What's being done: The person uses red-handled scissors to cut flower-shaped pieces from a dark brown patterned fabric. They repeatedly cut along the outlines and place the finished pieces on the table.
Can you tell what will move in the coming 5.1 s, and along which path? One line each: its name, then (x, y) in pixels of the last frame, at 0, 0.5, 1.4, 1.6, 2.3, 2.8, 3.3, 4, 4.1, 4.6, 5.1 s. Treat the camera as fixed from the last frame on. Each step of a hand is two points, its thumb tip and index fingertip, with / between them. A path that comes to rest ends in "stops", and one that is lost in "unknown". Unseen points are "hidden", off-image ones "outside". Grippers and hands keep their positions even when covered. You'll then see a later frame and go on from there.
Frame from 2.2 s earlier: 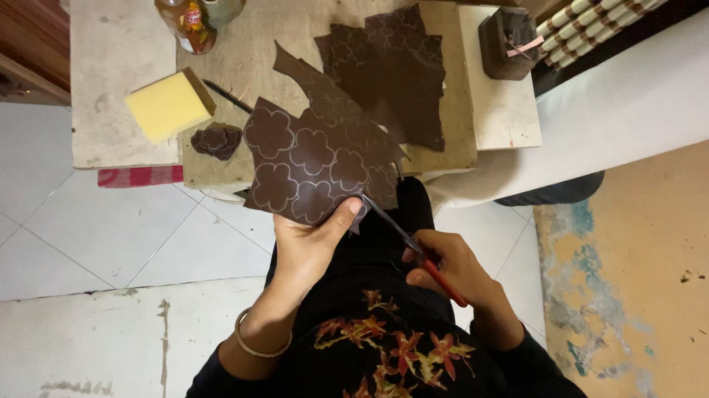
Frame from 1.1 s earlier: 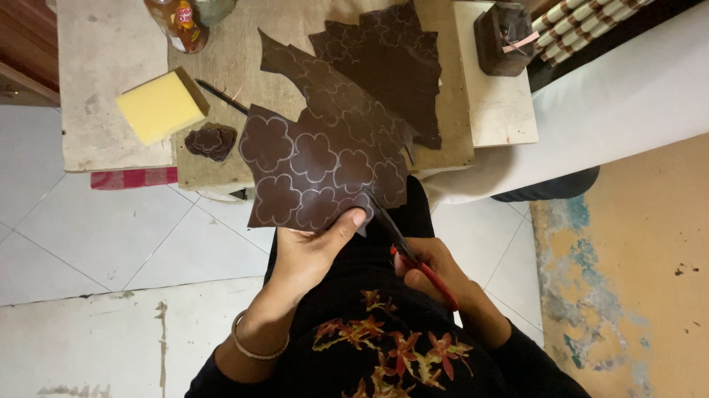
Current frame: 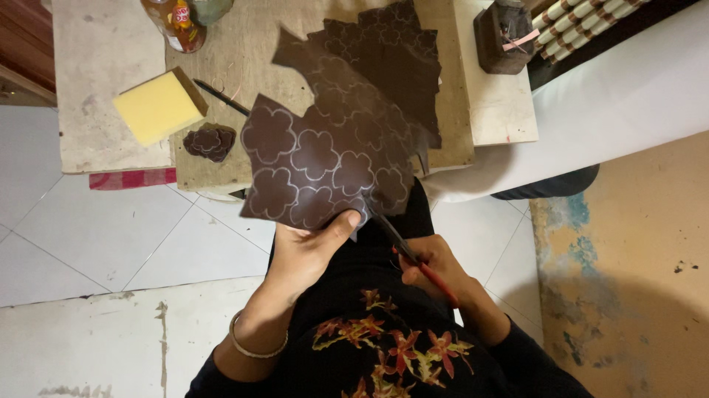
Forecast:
red-handled scissors: (408, 251) (448, 260) (433, 257) (427, 256) (417, 256) (413, 254) (406, 253) (402, 248) (401, 246) (399, 248) (408, 246)
brown fabric sheet with flower outlines: (330, 146) (310, 146) (380, 170) (382, 169) (388, 166) (376, 159) (387, 159) (382, 161) (404, 166) (398, 163) (374, 154)
left hand: (353, 216)/(349, 197) (331, 202)/(335, 193) (365, 237)/(365, 227) (365, 238)/(362, 233) (367, 238)/(363, 234) (370, 222)/(370, 221) (366, 228)/(370, 223) (359, 205)/(367, 183) (360, 206)/(371, 185) (363, 201)/(375, 178) (354, 195)/(365, 173)
right hand: (405, 280)/(419, 272) (465, 297)/(442, 275) (450, 290)/(438, 279) (447, 293)/(431, 277) (433, 291)/(430, 279) (424, 289)/(421, 276) (416, 285)/(406, 271) (422, 280)/(402, 277) (407, 278)/(407, 278) (403, 280)/(405, 279) (418, 275)/(403, 277)

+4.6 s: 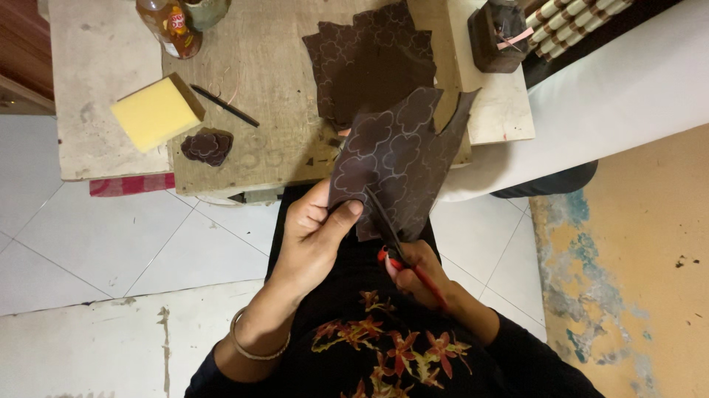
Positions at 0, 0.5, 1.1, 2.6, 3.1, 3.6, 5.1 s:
red-handled scissors: (399, 248) (406, 246) (405, 245) (425, 249) (424, 252) (429, 252) (422, 256)
brown fabric sheet with flower outlines: (394, 164) (371, 155) (373, 160) (370, 179) (370, 178) (373, 175) (382, 187)
left hand: (361, 202)/(372, 179) (352, 196)/(362, 174) (346, 190)/(352, 190) (352, 204)/(349, 172) (353, 212)/(350, 174) (355, 213)/(355, 172) (367, 232)/(367, 176)
right hand: (403, 280)/(405, 278) (417, 274)/(402, 277) (408, 273)/(397, 271) (444, 281)/(431, 277) (455, 274)/(432, 291) (458, 278)/(437, 286) (440, 297)/(417, 272)

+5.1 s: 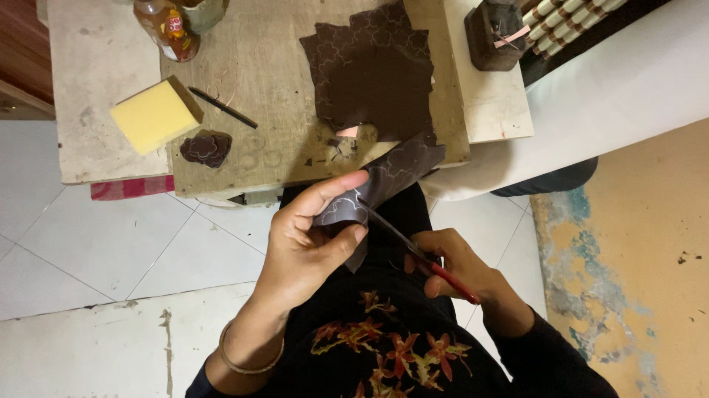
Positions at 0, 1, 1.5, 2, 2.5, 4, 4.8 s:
red-handled scissors: (421, 254) (414, 250) (383, 202) (356, 154) (374, 135) hidden (392, 239)
brown fabric sheet with flower outlines: (379, 186) (378, 186) (354, 156) (338, 125) (318, 135) stops
small brown flower-shaped fabric piece: hidden hidden hidden hidden (289, 113) (327, 157) (353, 208)
left hand: (364, 231)/(364, 175) (365, 231)/(365, 174) (350, 180)/(333, 110) (346, 127)/(307, 51) (309, 90)/(287, 63) (336, 165)/(327, 151) (361, 211)/(349, 203)
right hand: (439, 295)/(417, 270) (433, 287)/(419, 270) (390, 212)/(391, 229) (356, 154)/(367, 182) (362, 138)/(354, 148) outside/(621, 374) (380, 262)/(381, 247)

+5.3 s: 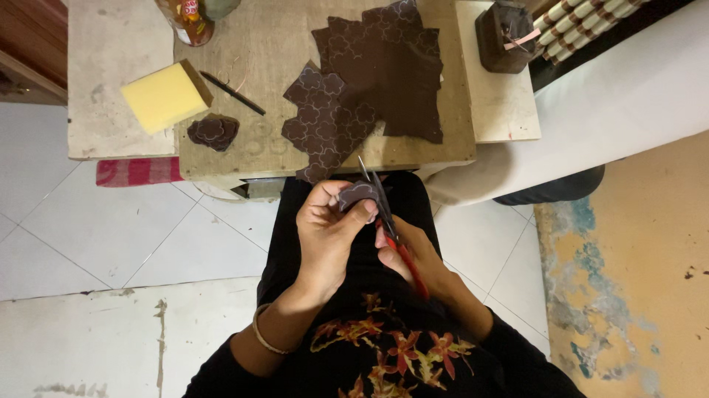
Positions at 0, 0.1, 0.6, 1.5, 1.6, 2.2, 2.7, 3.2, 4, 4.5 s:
left hand: (369, 201)/(359, 192) (369, 202)/(361, 192) (370, 202)/(367, 189) (368, 199)/(366, 189) (364, 199)/(363, 189) (363, 208)/(362, 210) (362, 213)/(363, 216) (360, 215)/(361, 215) (357, 213)/(359, 210) (349, 199)/(354, 197)
right hand: (380, 254)/(381, 242) (380, 253)/(381, 240) (390, 251)/(387, 245) (389, 240)/(393, 250) (390, 240)/(391, 245) (403, 255)/(393, 243) (407, 259)/(405, 249) (409, 257)/(407, 251) (400, 253)/(411, 250) (399, 243)/(404, 241)

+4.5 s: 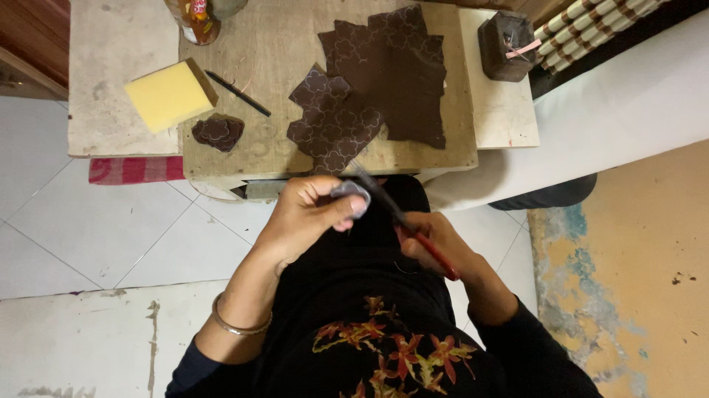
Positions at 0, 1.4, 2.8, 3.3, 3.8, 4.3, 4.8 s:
red-handled scissors: (404, 223) (392, 227) (392, 228) (401, 227) (407, 227) (413, 204) (390, 224)
small brown flower-shaped fabric piece: (351, 196) (363, 194) (353, 205) (350, 202) (349, 200) (342, 186) (347, 179)
left hand: (356, 202)/(360, 200) (365, 200)/(356, 202) (361, 206)/(353, 205) (361, 208)/(355, 204) (360, 207)/(354, 202) (341, 187)/(341, 181) (350, 186)/(345, 178)
right hand: (404, 246)/(407, 244) (381, 246)/(375, 240) (393, 260)/(392, 252) (412, 256)/(404, 251) (418, 256)/(409, 250) (424, 227)/(398, 230) (386, 249)/(378, 238)

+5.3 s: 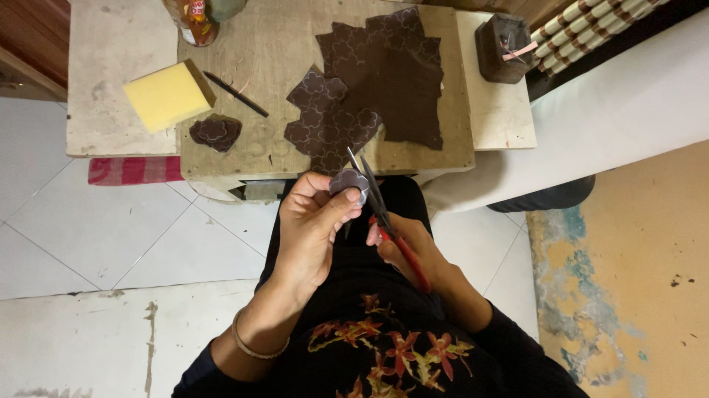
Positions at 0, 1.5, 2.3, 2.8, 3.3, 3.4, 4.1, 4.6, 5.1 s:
red-handled scissors: (385, 223) (392, 213) (407, 206) (402, 207) (404, 206) (404, 205) (402, 206) stops
brown fabric sheet with flower outlines: (327, 124) (327, 124) (327, 124) (327, 124) (327, 124) (327, 124) (327, 124) (334, 124) (343, 162)
small brown flower-shaped fabric piece: (349, 185) (279, 161) hidden hidden hidden hidden hidden (230, 129) (230, 129)
left hand: (352, 193)/(342, 189) (285, 158)/(277, 140) (439, 384)/outside unknown
right hand: (380, 248)/(376, 241) (400, 213)/(373, 232) (416, 187)/(387, 207) (404, 190)/(382, 208) (402, 191)/(383, 209) (402, 190)/(382, 208) (396, 188)/(378, 206) (393, 189)/(374, 206) (379, 195)/(366, 204)

